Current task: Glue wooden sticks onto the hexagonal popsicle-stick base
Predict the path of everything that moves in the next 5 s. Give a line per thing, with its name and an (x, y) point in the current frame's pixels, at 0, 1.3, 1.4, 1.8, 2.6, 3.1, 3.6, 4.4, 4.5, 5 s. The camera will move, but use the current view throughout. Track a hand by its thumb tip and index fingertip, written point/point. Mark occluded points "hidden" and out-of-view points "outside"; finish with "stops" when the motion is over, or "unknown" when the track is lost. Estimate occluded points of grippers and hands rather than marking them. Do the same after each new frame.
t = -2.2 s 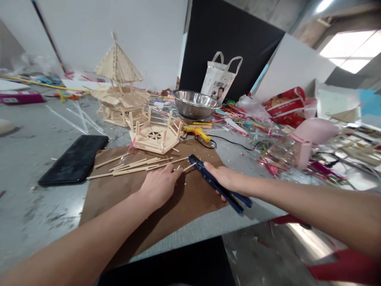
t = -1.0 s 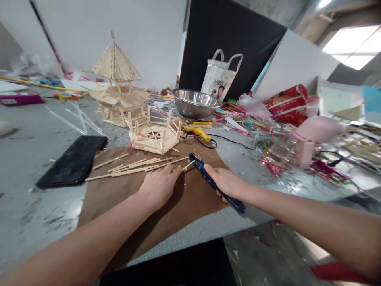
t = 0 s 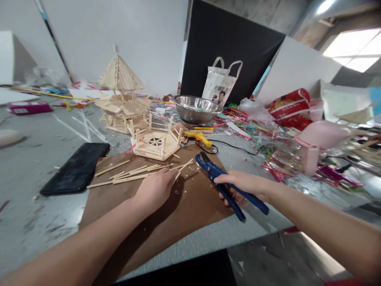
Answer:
blue cutting pliers: (223, 181) (214, 188) (214, 188) (215, 188) (221, 173) (221, 171) (229, 159) (202, 164) stops
thin wooden stick: (186, 165) (188, 173) (188, 173) (188, 174) (184, 166) (177, 164) (180, 155) (186, 159) stops
left hand: (175, 177)/(179, 173) (177, 184)/(181, 180) (177, 184)/(182, 180) (177, 184)/(181, 183) (172, 179)/(175, 178) (167, 173)/(171, 169) (166, 167)/(170, 163) (172, 170)/(178, 170) stops
right hand: (214, 179)/(217, 188) (210, 189)/(214, 196) (210, 189)/(215, 196) (210, 189)/(214, 196) (217, 178)/(224, 181) (214, 175)/(224, 168) (222, 162)/(223, 159) (206, 175)/(200, 157) (206, 175)/(199, 158) (205, 176)/(199, 161)

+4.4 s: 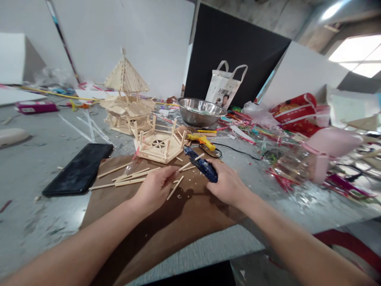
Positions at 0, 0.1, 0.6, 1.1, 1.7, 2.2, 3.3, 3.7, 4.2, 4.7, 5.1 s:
blue cutting pliers: (206, 168) (206, 168) (206, 169) (205, 171) (202, 171) (203, 172) (220, 196) (217, 195) stops
thin wooden stick: (190, 164) (190, 164) (191, 164) (191, 163) (188, 162) (191, 163) (191, 182) (190, 180) stops
left hand: (176, 174)/(181, 175) (176, 174)/(181, 175) (177, 175)/(182, 175) (178, 175)/(181, 176) (176, 172)/(172, 181) (183, 174)/(173, 187) (176, 192)/(176, 193) stops
right hand: (210, 180)/(204, 161) (210, 181)/(204, 163) (209, 182)/(203, 166) (208, 183)/(203, 173) (204, 183)/(204, 179) (206, 185)/(205, 179) (202, 192)/(213, 199) (200, 173)/(211, 200) stops

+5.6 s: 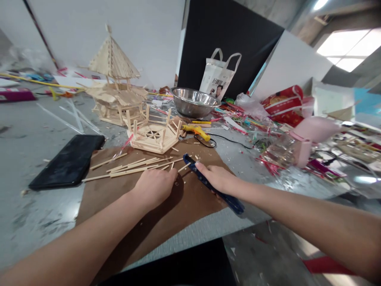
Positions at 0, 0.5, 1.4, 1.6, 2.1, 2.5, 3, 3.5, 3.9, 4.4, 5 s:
blue cutting pliers: (210, 182) (216, 156) (218, 166) stops
thin wooden stick: (184, 167) (170, 158) hidden hidden hidden hidden hidden hidden hidden hidden hidden
left hand: (172, 178)/(169, 179) (163, 164)/(158, 170) (165, 163)/(162, 165) (167, 163)/(164, 165) (168, 163)/(165, 165) stops
right hand: (198, 162)/(204, 183) (210, 157)/(220, 158) (212, 133)/(211, 135) (214, 141)/(212, 142) (209, 138)/(209, 140) (192, 120)/(190, 122) (197, 125)/(198, 125) (196, 124)/(193, 124) (184, 121)/(191, 123) (185, 124)/(188, 125) (186, 125)/(189, 125)

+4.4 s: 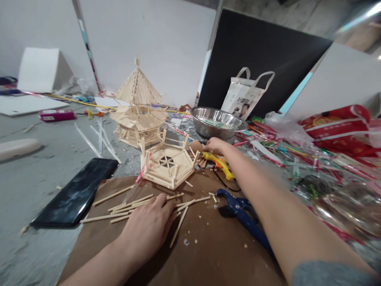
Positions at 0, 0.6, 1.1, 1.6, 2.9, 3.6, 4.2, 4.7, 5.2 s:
yellow hot glue gun: (219, 164) (219, 164) (226, 164) (233, 175) stops
left hand: (175, 211)/(175, 210) (176, 212)/(176, 211) (176, 212)/(176, 211) (176, 211)/(176, 210) (167, 212)/(165, 212) (167, 209)/(163, 209) (166, 208)/(159, 210) stops
right hand: (203, 150)/(206, 150) (204, 150)/(207, 151) (222, 152)/(227, 155) (212, 139)/(210, 138) (207, 198)/(207, 199) (238, 216)/(238, 204) (211, 170)/(208, 167) (210, 170)/(204, 164) (209, 167)/(203, 165)

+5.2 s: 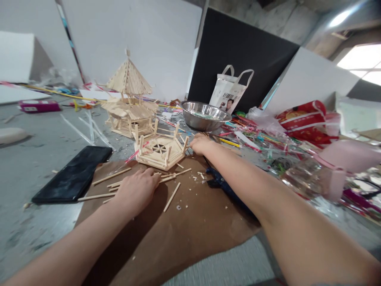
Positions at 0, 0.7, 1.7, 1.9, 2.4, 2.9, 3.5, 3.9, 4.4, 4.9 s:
thin wooden stick: (172, 196) (172, 196) (172, 196) (172, 196) (172, 196) (172, 196) (172, 196) (177, 191) (174, 189) (173, 188)
left hand: (159, 181)/(154, 186) (158, 181)/(155, 186) (158, 181)/(155, 186) (158, 181)/(156, 186) (158, 181)/(155, 187) (156, 180)/(154, 183) (172, 181)/(168, 183) (181, 198)/(174, 195) (173, 192)/(168, 191) (170, 191)/(167, 193)

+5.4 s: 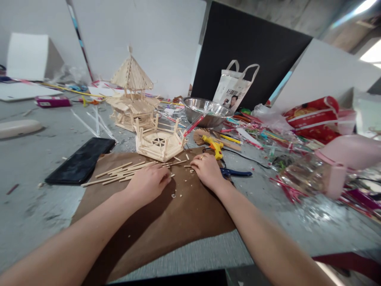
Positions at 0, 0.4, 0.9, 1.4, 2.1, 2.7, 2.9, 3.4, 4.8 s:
thin wooden stick: (170, 176) (170, 177) (170, 177) (170, 177) (168, 178) (169, 178) (169, 178) (167, 176) (172, 169)
left hand: (170, 177)/(170, 177) (173, 177)/(173, 176) (166, 174)/(167, 176) (167, 175)/(167, 177) (163, 174)/(158, 179) (165, 179)/(161, 182) (162, 178)/(159, 182) (161, 176)/(159, 180) (174, 170)/(168, 183)
right hand: (192, 165)/(191, 166) (190, 176)/(189, 178) (203, 166)/(201, 168) (200, 161)/(197, 162) (190, 156)/(189, 156) (191, 158)/(192, 159) (199, 156)/(198, 156) (195, 172)/(196, 173) (213, 151)/(209, 153)

